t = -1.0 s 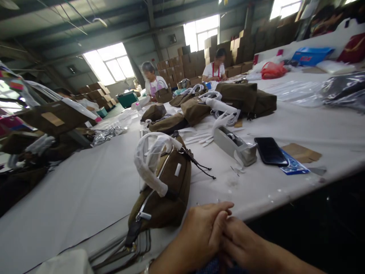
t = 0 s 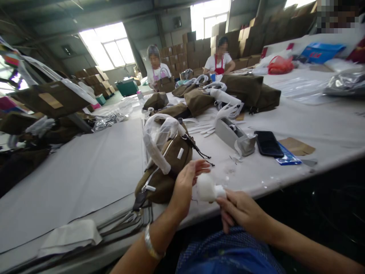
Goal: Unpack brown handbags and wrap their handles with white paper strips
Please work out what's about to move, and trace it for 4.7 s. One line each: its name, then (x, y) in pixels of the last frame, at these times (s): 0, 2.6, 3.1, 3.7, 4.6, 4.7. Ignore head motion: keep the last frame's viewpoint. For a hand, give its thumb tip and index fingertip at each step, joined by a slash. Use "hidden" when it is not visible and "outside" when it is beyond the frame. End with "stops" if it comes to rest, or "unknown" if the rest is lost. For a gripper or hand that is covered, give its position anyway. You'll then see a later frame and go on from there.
notched white paper strip: hidden hidden hidden hidden (205, 173) (210, 181)
right hand: (216, 202)/(220, 216) (222, 141)/(223, 142) (217, 144)/(219, 141) (218, 142)/(215, 138) (210, 169)/(201, 166) (215, 166)/(200, 180)

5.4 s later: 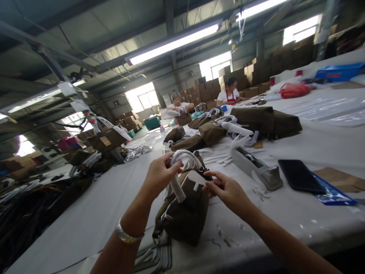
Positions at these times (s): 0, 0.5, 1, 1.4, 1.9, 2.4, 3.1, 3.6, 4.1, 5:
notched white paper strip: (197, 180) (212, 195) (192, 175) (188, 161) (180, 164) (181, 166) (181, 165) (178, 157) (180, 169) (185, 195)
left hand: (186, 161)/(184, 156) (186, 163)/(185, 152) (185, 162)/(185, 163) (181, 157)/(182, 155) (180, 165)/(183, 158) (182, 163)/(179, 150) (179, 163)/(183, 158) (177, 165)/(177, 151) unknown
right hand: (205, 182)/(204, 177) (198, 176)/(192, 178) (204, 183)/(207, 182) (194, 168)/(199, 178) (183, 165)/(186, 179) (185, 168)/(187, 169) (211, 201)/(201, 196) (276, 207)/(269, 202) (256, 202)/(251, 200) (278, 222)/(272, 210)

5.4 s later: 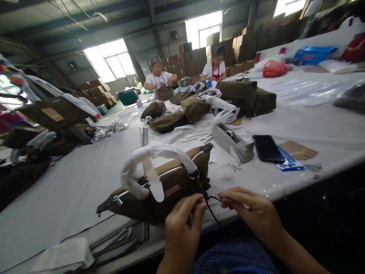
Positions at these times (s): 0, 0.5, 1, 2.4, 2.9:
dark braided cord charm: (206, 197) (205, 182) (207, 191) (199, 191) (197, 192)
left hand: (202, 206)/(204, 200) (201, 191)/(192, 178) (196, 198)/(192, 187) (198, 200)/(192, 187) (198, 200)/(192, 187)
right hand: (226, 200)/(218, 198) (212, 189)/(208, 190) (213, 195)/(210, 198) (218, 184)/(211, 181) (216, 183)/(210, 181)

